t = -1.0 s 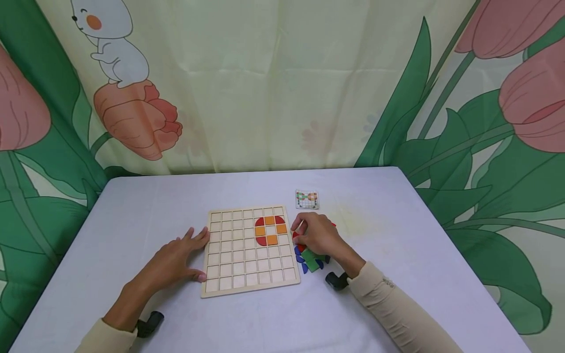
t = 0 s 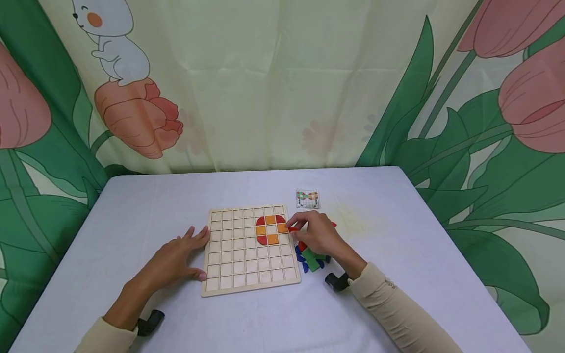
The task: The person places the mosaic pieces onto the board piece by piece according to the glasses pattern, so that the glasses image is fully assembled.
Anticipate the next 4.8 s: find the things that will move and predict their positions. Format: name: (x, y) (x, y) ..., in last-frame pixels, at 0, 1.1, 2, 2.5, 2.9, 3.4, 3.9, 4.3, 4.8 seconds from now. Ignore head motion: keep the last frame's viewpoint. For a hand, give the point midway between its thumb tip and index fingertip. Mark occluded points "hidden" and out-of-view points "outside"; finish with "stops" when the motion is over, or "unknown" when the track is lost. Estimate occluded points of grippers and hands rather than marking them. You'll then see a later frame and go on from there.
red quarter-circle mosaic piece: (291, 228) (283, 238) stops
right hand: (290, 232) (287, 236) (288, 234) (301, 236) (298, 245) (300, 251) (300, 249) (296, 244) (295, 243)

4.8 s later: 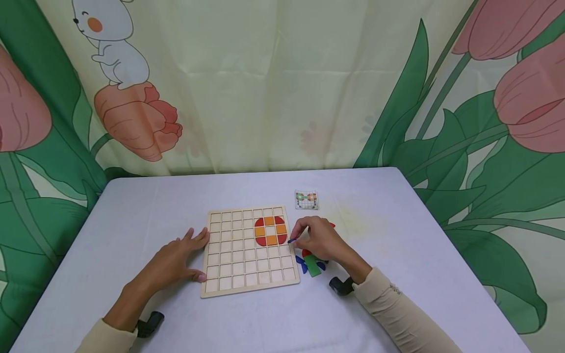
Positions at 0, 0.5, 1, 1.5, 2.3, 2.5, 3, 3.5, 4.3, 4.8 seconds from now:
blue semicircle mosaic piece: (291, 240) (287, 241) (288, 235) (287, 241) (281, 250) stops
blue semicircle mosaic piece: (299, 260) (299, 260) (299, 260) (299, 260) (299, 260) (299, 260) (299, 260) (299, 259) (298, 258) (298, 246)
right hand: (293, 243) (289, 241) (290, 236) (287, 241) (284, 251) (285, 250) (287, 248) (301, 256) (301, 260) (297, 251)

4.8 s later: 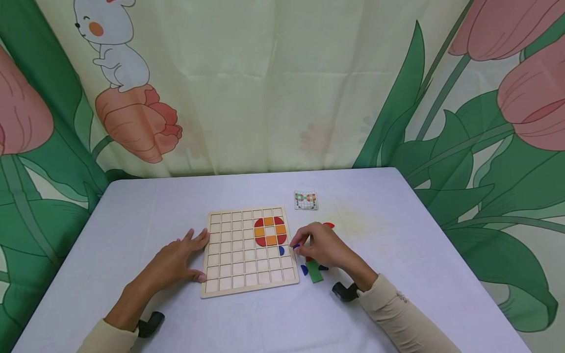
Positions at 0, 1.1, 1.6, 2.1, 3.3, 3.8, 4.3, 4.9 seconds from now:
blue semicircle mosaic piece: (297, 246) (293, 245) (290, 256) (284, 262) stops
blue semicircle mosaic piece: (304, 270) (304, 270) (304, 270) (304, 270) (303, 267) (300, 267) (300, 268) (290, 263)
right hand: (296, 251) (292, 251) (291, 254) (286, 261) (303, 268) (304, 272) (303, 272) (293, 263)

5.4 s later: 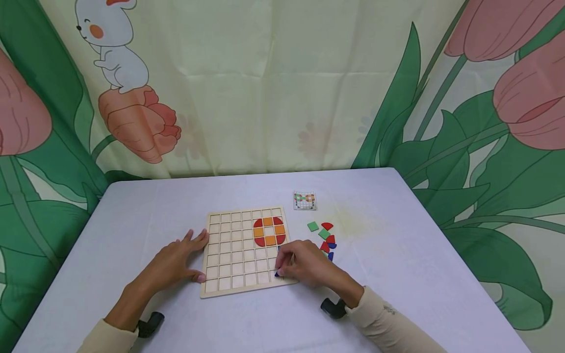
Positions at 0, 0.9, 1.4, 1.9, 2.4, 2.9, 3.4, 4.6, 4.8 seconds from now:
green square mosaic piece: (313, 227) (313, 227) (313, 227) (313, 227) (313, 227) (312, 226) (311, 228) (271, 231) (266, 232)
right hand: (280, 273) (279, 280) (280, 273) (295, 251) (307, 234) (313, 227) (314, 229) (276, 231) (270, 232)

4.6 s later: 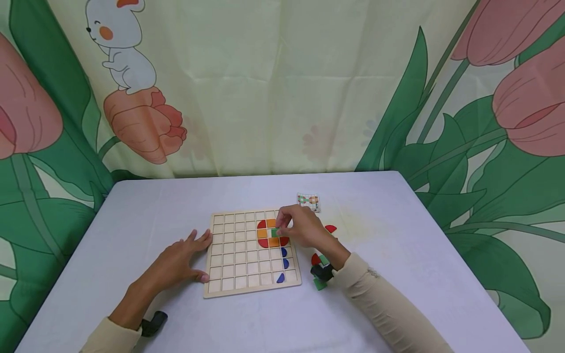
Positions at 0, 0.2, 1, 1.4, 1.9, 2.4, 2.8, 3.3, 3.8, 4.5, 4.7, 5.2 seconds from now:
green square mosaic piece: (275, 232) (270, 233) (253, 235) stops
right hand: (279, 232) (274, 233) (257, 233) (254, 233) (257, 234) (266, 234) (279, 237) (296, 239) (314, 239) (331, 238) stops

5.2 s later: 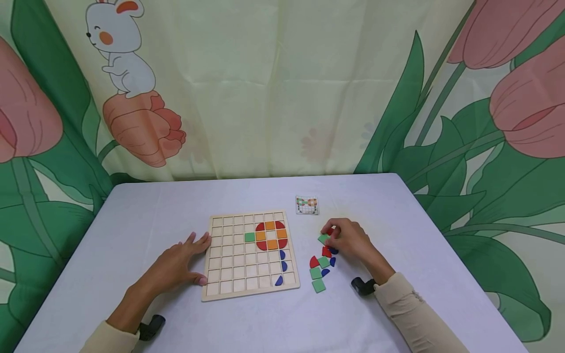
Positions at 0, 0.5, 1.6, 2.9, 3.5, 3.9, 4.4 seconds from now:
green square mosaic piece: (323, 238) (313, 239) (278, 238) (243, 236) (238, 239) stops
right hand: (327, 239) (318, 240) (282, 240) (246, 236) (243, 237) stops

